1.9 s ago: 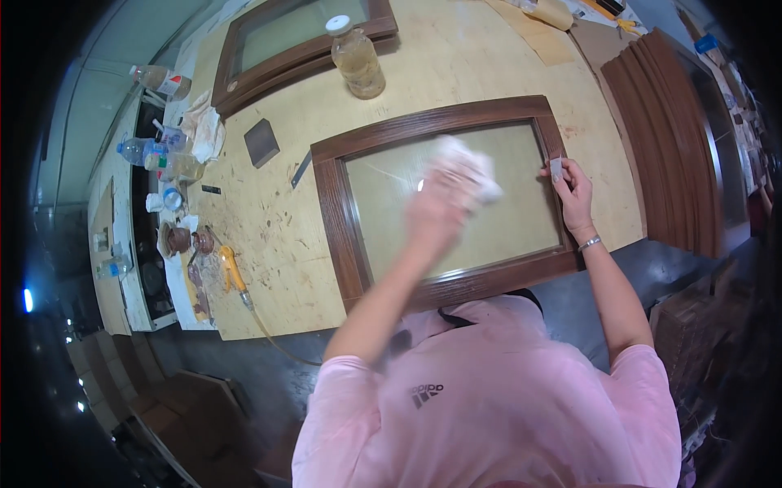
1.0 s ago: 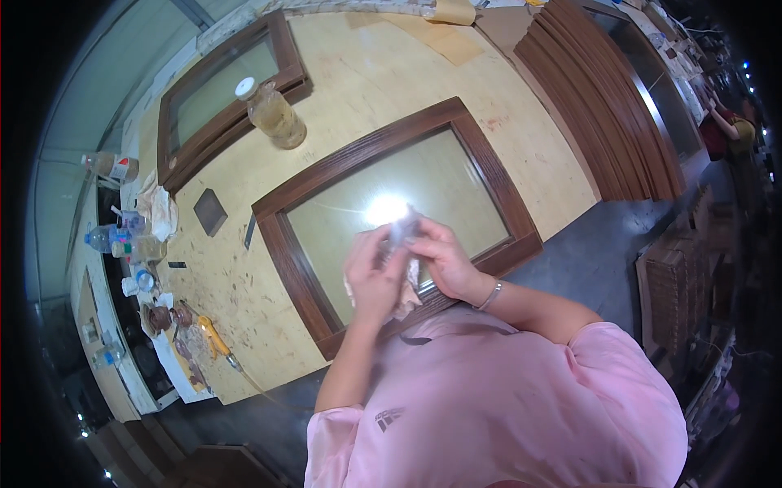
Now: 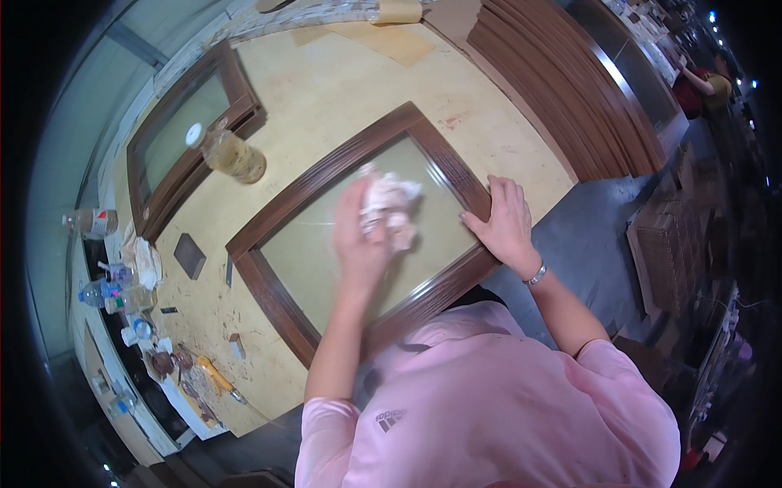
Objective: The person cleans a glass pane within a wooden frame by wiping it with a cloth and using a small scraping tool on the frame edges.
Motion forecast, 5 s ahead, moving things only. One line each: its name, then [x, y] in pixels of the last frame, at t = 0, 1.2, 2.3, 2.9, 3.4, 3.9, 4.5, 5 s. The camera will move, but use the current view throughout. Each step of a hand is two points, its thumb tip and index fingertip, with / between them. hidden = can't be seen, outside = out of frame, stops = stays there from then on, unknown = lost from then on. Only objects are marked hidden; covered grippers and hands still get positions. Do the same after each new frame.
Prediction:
stained white cloth: [389, 210] [419, 187] [473, 202] [374, 259] stops
left hand: [390, 222]/[378, 188] [407, 172]/[413, 154] [466, 206]/[475, 187] [299, 281]/[289, 269] [226, 381]/[223, 378] [229, 278]/[227, 272] [222, 268]/[222, 270] [393, 148]/[405, 133]
right hand: [466, 216]/[486, 180] [469, 211]/[485, 198] [488, 196]/[486, 194] [496, 187]/[501, 197] [500, 174]/[505, 183] [500, 175]/[505, 181] [490, 187]/[493, 193] [487, 194]/[490, 196]

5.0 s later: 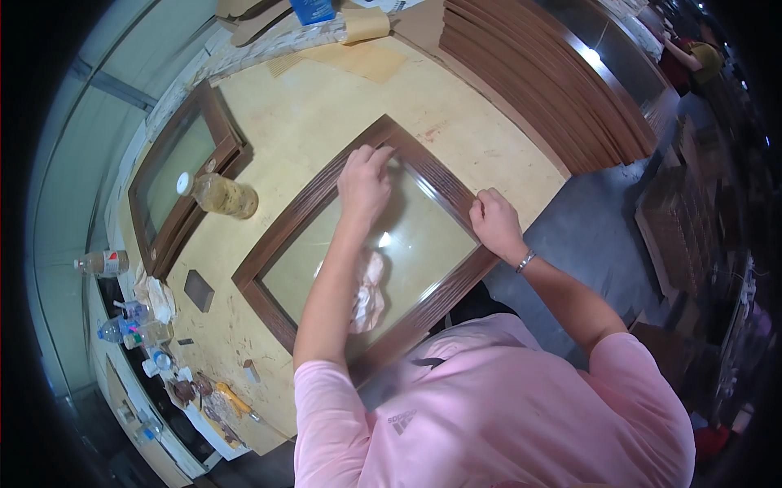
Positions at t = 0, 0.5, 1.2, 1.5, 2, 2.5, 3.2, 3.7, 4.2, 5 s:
stained white cloth: [368, 290] [368, 290] [368, 290] [368, 290] [368, 290] [368, 290] [368, 290] [368, 290] [368, 290] [382, 126]
small gray sandpaper piece: [252, 371] [252, 371] [252, 371] [252, 371] [252, 371] [249, 362] [376, 148] [397, 159] [235, 343] [234, 360]
thin metal scraper blade: hidden hidden hidden [274, 223] [257, 381] [260, 385] stops
left hand: [377, 168]/[387, 152] [388, 164]/[400, 145] [390, 156]/[404, 140] [280, 238]/[276, 223] [261, 382]/[252, 375] [258, 361]/[247, 360] [374, 153]/[371, 138] [401, 166]/[397, 153] [239, 340]/[227, 332] [392, 150]/[398, 135]
right hand: [477, 202]/[481, 204] [474, 207]/[477, 208] [473, 207]/[478, 210] [475, 204]/[479, 206] [487, 190]/[491, 193] [486, 190]/[490, 189] [476, 205]/[479, 205] [476, 206]/[479, 206] [478, 202]/[479, 199] [475, 198]/[477, 199]

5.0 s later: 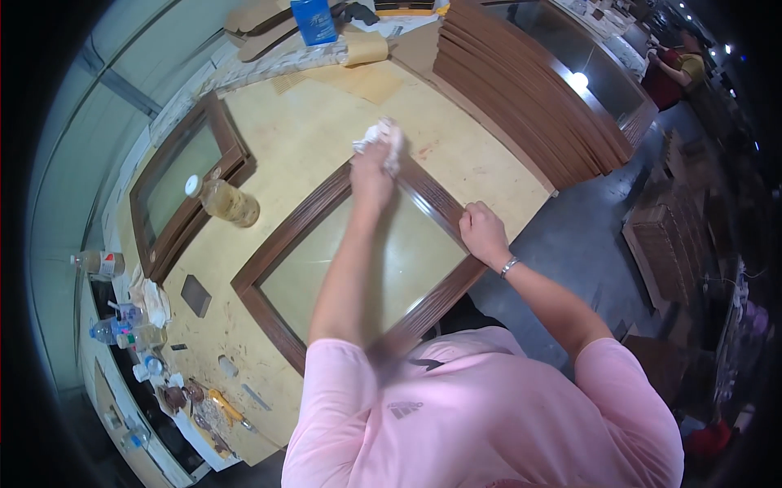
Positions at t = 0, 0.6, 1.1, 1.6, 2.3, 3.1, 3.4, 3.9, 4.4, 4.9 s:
stained white cloth: [382, 144] [403, 297] [285, 315] [283, 327] stops
yellow sticker sheet: [365, 49] [365, 49] [365, 49] [374, 51] [395, 101] [394, 97] stops
left hand: [392, 166]/[397, 153] [386, 298]/[382, 280] [282, 340]/[267, 331] [281, 348]/[267, 342] stops
right hand: [467, 213]/[468, 215] [464, 212]/[473, 218] [435, 125]/[442, 134] [394, 43]/[390, 51] [405, 95]/[394, 81] [398, 88]/[395, 83] [396, 86]/[394, 83] [397, 85]/[396, 84] [398, 87]/[399, 85] [405, 88]/[405, 87]

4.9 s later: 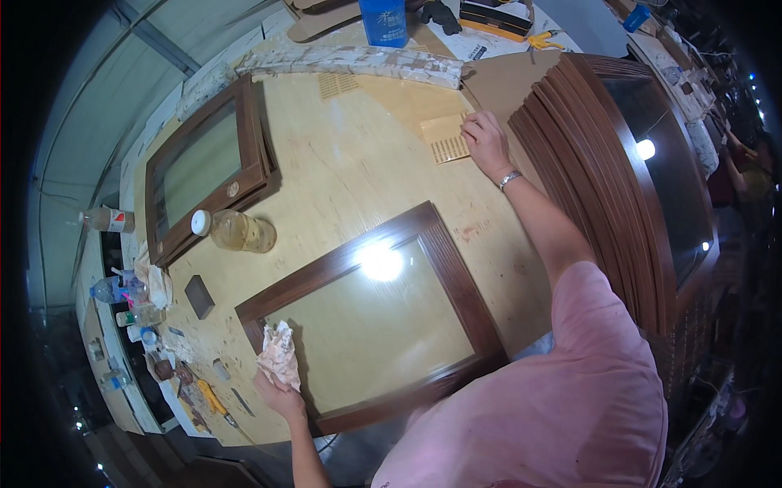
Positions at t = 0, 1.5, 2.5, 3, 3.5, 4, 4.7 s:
stained white cloth: [279, 355] [288, 425] [307, 405] [306, 404] [306, 404] [305, 404] hidden
left hand: [272, 375]/[260, 366] [269, 446]/[264, 441] [305, 409]/[295, 403] stops
right hand: [466, 131]/[466, 130] [288, 329]/[287, 326] [285, 319]/[287, 316] [283, 320]/[284, 317] [284, 314]/[285, 313] [283, 317]/[285, 314] [282, 313]/[281, 309]

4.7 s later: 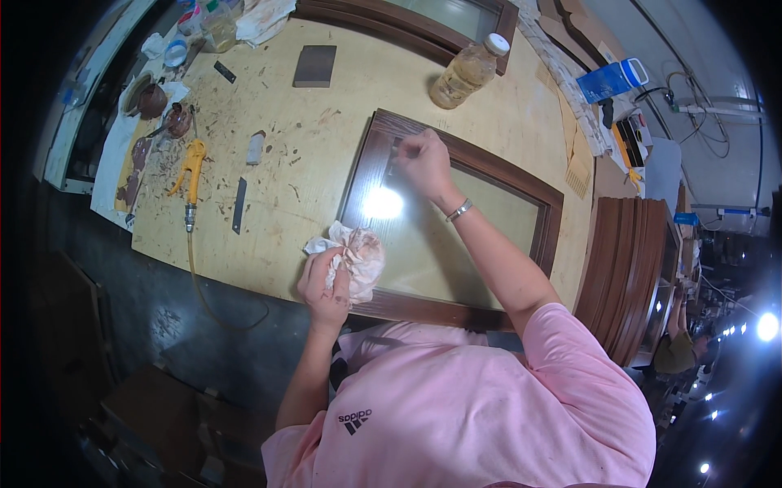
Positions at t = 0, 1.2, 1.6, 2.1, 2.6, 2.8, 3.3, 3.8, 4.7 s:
stained white cloth: hidden [379, 183] [395, 173] [385, 169] [340, 202] [346, 215] [345, 220] [408, 176] [337, 213]
wooden frame with glass pane: [455, 227] [447, 230] [445, 235] [450, 234] [453, 233] [450, 232] [463, 231] [499, 243] [438, 227]
right hand: [398, 158]/[404, 154] [526, 193]/[535, 188] [538, 228]/[550, 227] [534, 228]/[548, 225] [528, 242]/[539, 243] [528, 248]/[535, 257] [552, 260]/[555, 266] [575, 265]/[568, 260] [530, 235]/[529, 240]

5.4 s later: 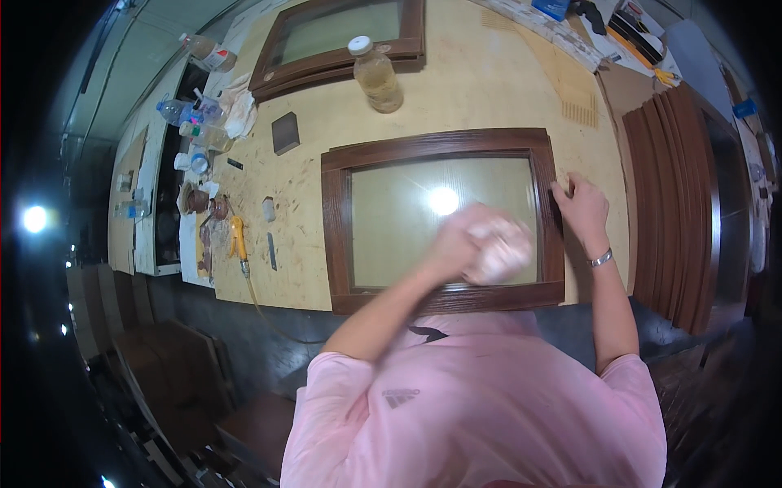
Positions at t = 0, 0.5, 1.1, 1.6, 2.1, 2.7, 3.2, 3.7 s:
stained white cloth: [499, 248] [489, 154] [522, 165] [529, 269] [433, 288] [395, 164] [363, 195] [321, 168]
wooden frame with glass pane: [444, 221] [447, 222] [447, 222] [447, 222] [447, 222] [447, 221] [439, 235] [428, 206]
left hand: [486, 230]/[495, 212] [484, 173]/[486, 156] [515, 203]/[530, 181] [502, 287]/[531, 275] [415, 304]/[427, 295] [405, 160]/[395, 149] [370, 183]/[364, 180] [333, 150]/[334, 148]
right hand: [552, 188]/[569, 190] [548, 185]/[553, 186] [545, 189]/[548, 190] [542, 186]/[546, 185] [562, 200]/[566, 195] [469, 317]/[462, 318] [444, 329]/[440, 313] [454, 302]/[459, 283]

